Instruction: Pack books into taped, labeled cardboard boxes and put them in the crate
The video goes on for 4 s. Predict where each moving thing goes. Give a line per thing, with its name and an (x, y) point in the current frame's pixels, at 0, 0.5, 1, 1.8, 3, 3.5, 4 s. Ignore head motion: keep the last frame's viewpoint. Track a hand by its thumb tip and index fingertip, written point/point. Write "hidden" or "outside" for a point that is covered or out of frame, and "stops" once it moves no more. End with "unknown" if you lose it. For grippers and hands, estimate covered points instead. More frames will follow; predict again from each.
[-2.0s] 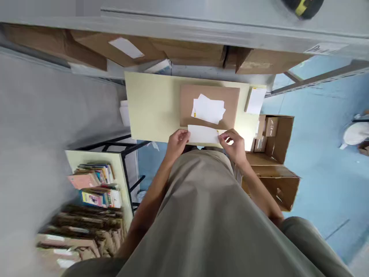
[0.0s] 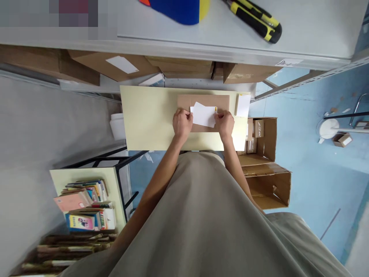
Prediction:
taped brown cardboard box: (203, 113) (203, 113) (203, 113) (204, 127) (271, 196) (261, 195) (257, 178)
left hand: (190, 114)/(189, 116) (207, 123)/(206, 109) (205, 132)/(197, 113) (189, 134)/(178, 121) (272, 210)/(274, 198) (259, 191)/(259, 187) (250, 187)/(251, 186)
right hand: (216, 114)/(218, 117) (200, 123)/(201, 109) (203, 128)/(201, 117) (226, 139)/(238, 122) (279, 212)/(276, 208) unknown

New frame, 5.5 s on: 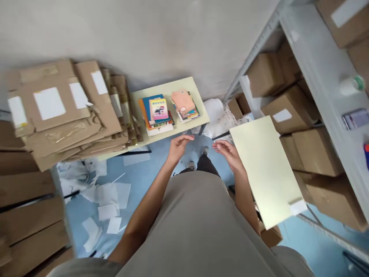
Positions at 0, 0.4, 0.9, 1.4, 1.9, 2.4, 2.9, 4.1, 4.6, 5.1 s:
small yellow and pink book: (159, 109) (159, 109) (159, 111) (164, 113) (206, 115) (243, 125) (276, 128) (280, 133) (287, 137) (285, 138)
left hand: (192, 137)/(193, 139) (160, 116)/(161, 117) (155, 114)/(152, 113) (156, 110)/(155, 109) (195, 111)/(197, 110) (239, 122)/(235, 124) (275, 130)/(267, 130) (284, 133)/(277, 132) (287, 135)/(283, 136) (288, 133)/(276, 136)
right hand: (218, 145)/(215, 143) (185, 107)/(186, 111) (159, 109)/(161, 109) (165, 112)/(164, 110) (207, 119)/(210, 116) (251, 129)/(251, 127) (290, 135)/(285, 132) (298, 141)/(294, 139) (299, 140)/(288, 142) (300, 143)/(287, 144)

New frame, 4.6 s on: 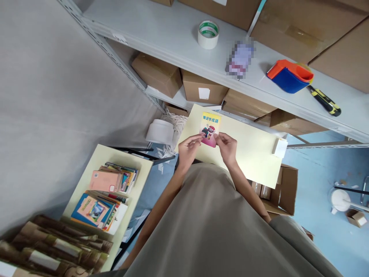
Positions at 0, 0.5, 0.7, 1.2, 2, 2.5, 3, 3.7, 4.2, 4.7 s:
small yellow and pink book: (210, 129) (210, 131) (208, 130) (212, 131) (207, 130) (212, 135) (211, 140) (210, 135) (209, 138) (199, 133)
left hand: (202, 138)/(203, 137) (201, 136)/(201, 137) (204, 137)/(202, 136) (203, 139)/(201, 138) (209, 137)/(206, 135) (204, 137)/(201, 128) (203, 139)/(200, 142) (202, 139)/(200, 134) (200, 134)/(199, 138) (191, 135)/(192, 131)
right hand: (214, 134)/(212, 136) (217, 135)/(214, 138) (218, 135)/(218, 128) (216, 134)/(216, 141) (212, 138)/(211, 132) (219, 139)/(215, 138) (218, 139)/(220, 141) (219, 139)/(217, 136) (216, 140)/(215, 144) (205, 135)/(205, 134)

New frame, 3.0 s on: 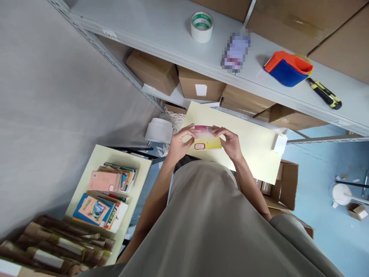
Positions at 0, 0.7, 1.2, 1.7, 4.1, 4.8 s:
small yellow and pink book: (207, 138) (206, 133) (205, 136) (196, 130) hidden (196, 117)
white foam wrapping sheet: (159, 131) (159, 131) (159, 131) (159, 131) (171, 133) (149, 126)
left hand: (199, 137)/(195, 140) (197, 137)/(196, 132) (195, 132)/(196, 136) (188, 133)/(189, 129) (177, 138)/(179, 138) (145, 137)/(146, 136)
right hand: (213, 136)/(216, 139) (215, 136)/(213, 133) (211, 138)/(211, 142) (202, 133)/(202, 132) (173, 133)/(176, 132) (140, 112)/(148, 111)

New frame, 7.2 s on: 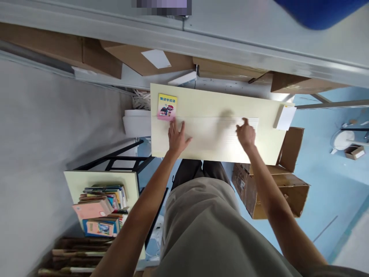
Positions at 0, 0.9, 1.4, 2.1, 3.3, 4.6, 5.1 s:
small yellow and pink book: (167, 107) (169, 100) (234, 136) (235, 136) (236, 138) (233, 137) (221, 138)
white foam wrapping sheet: (208, 135) (200, 135) (200, 137) (205, 136) (197, 136) (190, 137) (185, 136)
left hand: (193, 138)/(184, 122) (164, 100)/(162, 100) (232, 134)/(226, 136) (230, 135)/(228, 136) (230, 135)/(228, 136) (236, 145)/(233, 138) (219, 143)/(221, 144)
right hand: (232, 126)/(239, 119) (174, 122)/(176, 122) (242, 135)/(240, 137) (252, 140)/(252, 142) (240, 134)/(240, 132) (236, 132)/(232, 133) (219, 127)/(223, 122)

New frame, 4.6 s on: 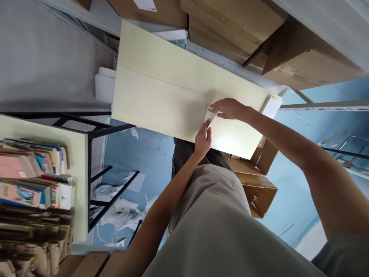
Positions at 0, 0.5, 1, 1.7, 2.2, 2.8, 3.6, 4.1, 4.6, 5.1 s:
small yellow and pink book: (210, 116) (197, 116) (196, 116) (214, 121) (214, 121) (197, 115) stops
yellow and black utility knife: hidden hidden outside outside (319, 17) (221, 119) (196, 104) (194, 105) (191, 104) (190, 111)
left hand: (211, 126)/(212, 121) (194, 121)/(198, 126) (195, 122)/(190, 133) outside (208, 88)/(213, 83) (187, 110)/(190, 107) (178, 103)/(189, 100) stops
right hand: (216, 115)/(212, 115) (200, 106)/(205, 101) (199, 103)/(201, 94) outside (357, 24)/outside (223, 122)/(228, 112) (195, 110)/(198, 103) (192, 110)/(193, 102) (188, 108)/(189, 103) (189, 118)/(187, 114)

